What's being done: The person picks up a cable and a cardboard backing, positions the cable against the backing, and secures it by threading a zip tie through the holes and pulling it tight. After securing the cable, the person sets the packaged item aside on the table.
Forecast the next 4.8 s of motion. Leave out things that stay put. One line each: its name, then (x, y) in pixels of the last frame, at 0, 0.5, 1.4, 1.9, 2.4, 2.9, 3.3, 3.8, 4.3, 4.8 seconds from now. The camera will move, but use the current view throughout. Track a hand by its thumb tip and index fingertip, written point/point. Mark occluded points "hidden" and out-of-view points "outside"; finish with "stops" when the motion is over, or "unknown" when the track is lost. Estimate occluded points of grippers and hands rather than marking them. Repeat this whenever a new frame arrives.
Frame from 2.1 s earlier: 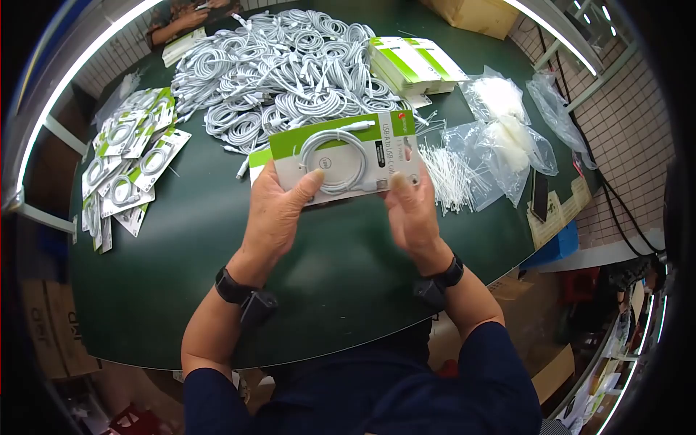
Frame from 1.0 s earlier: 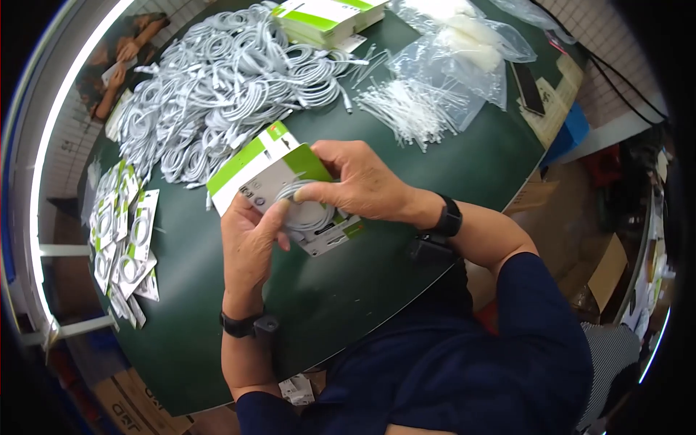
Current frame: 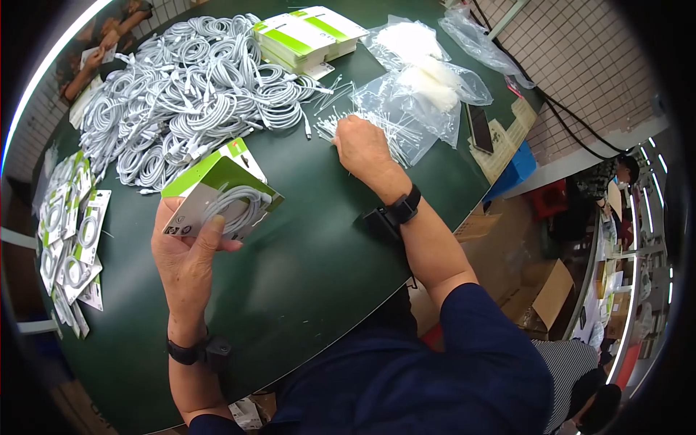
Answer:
green and white cardboard backing: (217, 202) (183, 203) (197, 195) (195, 192) (199, 194) (203, 197) (210, 200) (247, 244) (260, 238) (249, 236)
coiled white cable: (233, 210) (195, 204) hidden hidden hidden hidden hidden hidden (266, 250) (250, 238)
white zip tie: hidden hidden (318, 139) (291, 168) (284, 222) (276, 226) (266, 233) (283, 234) (263, 261) (252, 245)
left hand: (216, 215)/(205, 197) (164, 228)/(162, 203) (199, 213)/(190, 195) (210, 208)/(197, 210) (226, 218)/(209, 218) (231, 222)/(213, 220) (241, 227)/(224, 225) (263, 260)/(259, 255) (241, 233)/(241, 223) (209, 209)/(217, 191)
right hand: (333, 142)/(341, 136) (330, 137)/(337, 133) (310, 139)/(310, 133) (292, 179)/(291, 176) (276, 224)/(280, 217) (269, 232)/(267, 222) (265, 231)/(259, 228) (286, 246)/(281, 238) (285, 187)/(280, 176) (261, 232)/(243, 235)

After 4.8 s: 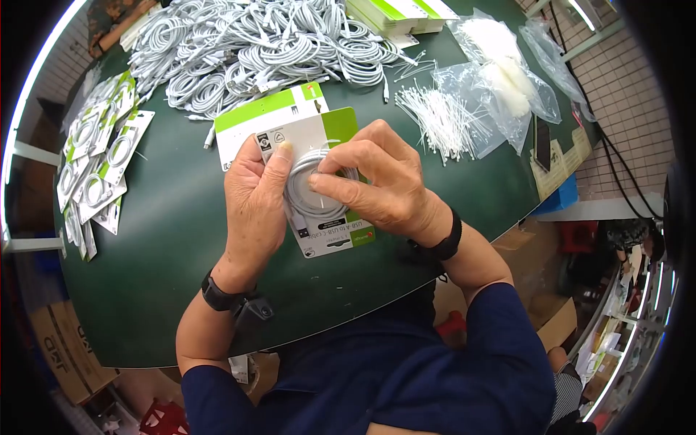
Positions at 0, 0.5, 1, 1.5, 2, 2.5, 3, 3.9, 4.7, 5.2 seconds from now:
green and white cardboard backing: (318, 183) (324, 159) (319, 158) (318, 158) (319, 161) (333, 175) (327, 178) (330, 178) (324, 177) (322, 174)
coiled white cable: (318, 185) (333, 168) (327, 161) (326, 161) (326, 163) (336, 181) (332, 188) (333, 188) (329, 182) (326, 177)
white zip tie: (320, 192) (348, 169) (345, 184) (346, 175) (342, 182) (344, 160) (337, 141) (332, 156) stops
left hand: (280, 142)/(292, 127) (318, 173)/(310, 131) (298, 159)/(291, 123) (298, 159)/(292, 125) (298, 159)/(294, 128) (319, 170)/(313, 139) (322, 170)/(313, 144) (321, 171)/(314, 146) (315, 170)/(306, 141) (311, 165)/(304, 136)
right hand: (331, 182)/(316, 179) (338, 163)/(341, 155) (336, 191)/(347, 185) (349, 187)/(361, 176) (338, 192)/(352, 179) (341, 165)/(355, 152) (341, 156)/(336, 146) (345, 184)/(337, 177) (346, 179)/(342, 174) (344, 172)/(341, 165)

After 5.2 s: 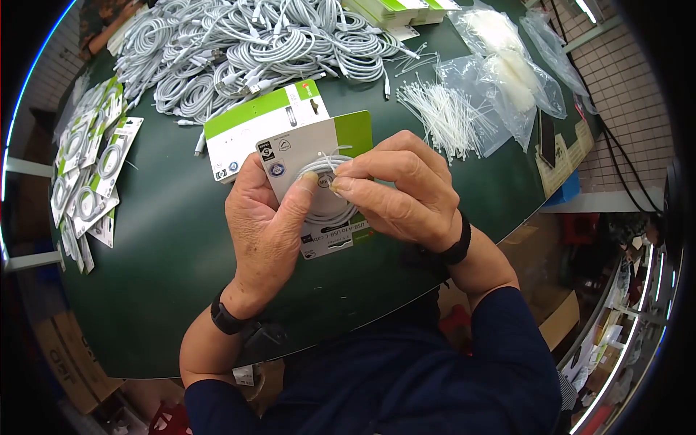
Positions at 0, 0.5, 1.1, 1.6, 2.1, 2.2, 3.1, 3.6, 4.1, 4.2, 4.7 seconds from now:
green and white cardboard backing: (322, 187) (322, 188) (321, 188) (324, 191) (325, 194) (323, 197) (352, 204) (356, 214) (346, 211) (343, 217) (313, 197)
coiled white cable: (326, 190) (326, 191) (325, 191) (329, 193) (334, 202) (333, 204) (357, 215) (359, 224) (349, 224) (346, 227) (318, 199)
white zip tie: (331, 169) (329, 171) (330, 171) (339, 181) (342, 182) (339, 184) (351, 205) (353, 203) (336, 194) (336, 195) (309, 163)
left hand: (309, 178)/(300, 145) (309, 178)/(298, 146) (310, 177)/(301, 146) (314, 179)/(303, 148) (321, 183)/(308, 155) (321, 181)/(308, 154) (342, 204)/(327, 159) (343, 209)/(332, 166) (347, 207)/(323, 162) (346, 207)/(322, 167) (312, 171)/(295, 147)
right hand: (347, 183)/(343, 181) (345, 185)/(342, 182) (346, 181)/(335, 180) (344, 166)/(347, 163) (343, 166)/(339, 159) (343, 166)/(338, 159) (357, 169)/(348, 169) (339, 158)/(353, 159) (335, 152)/(355, 150) (337, 150)/(354, 148) (371, 111)/(368, 107)

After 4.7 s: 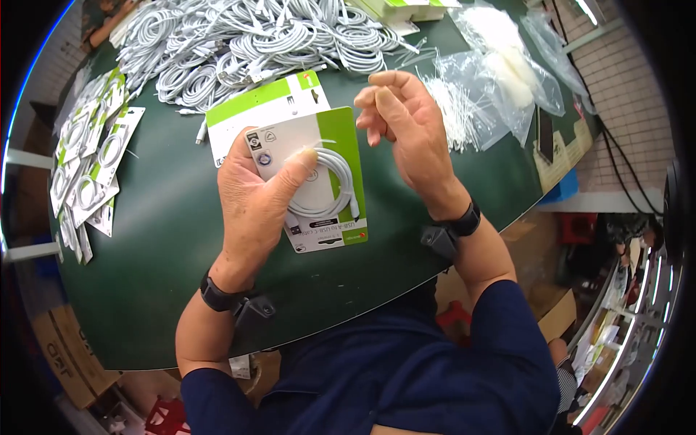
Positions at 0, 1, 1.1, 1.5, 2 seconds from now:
green and white cardboard backing: (312, 181) (322, 127) (318, 133) (315, 136) (322, 134)
coiled white cable: (318, 183) (323, 121) (320, 128) (317, 134) (325, 133)
white zip tie: (309, 148) (321, 91) (312, 101) (307, 107) (316, 99)
left hand: (312, 155)/(296, 133) (323, 174)/(330, 151) (324, 174)/(333, 156) (327, 170)/(334, 159) (301, 145)/(276, 112)
right hand: (370, 99)/(367, 95) (350, 135)/(339, 121) (348, 141)/(340, 128) (344, 144)/(339, 131) (354, 133)/(344, 121)

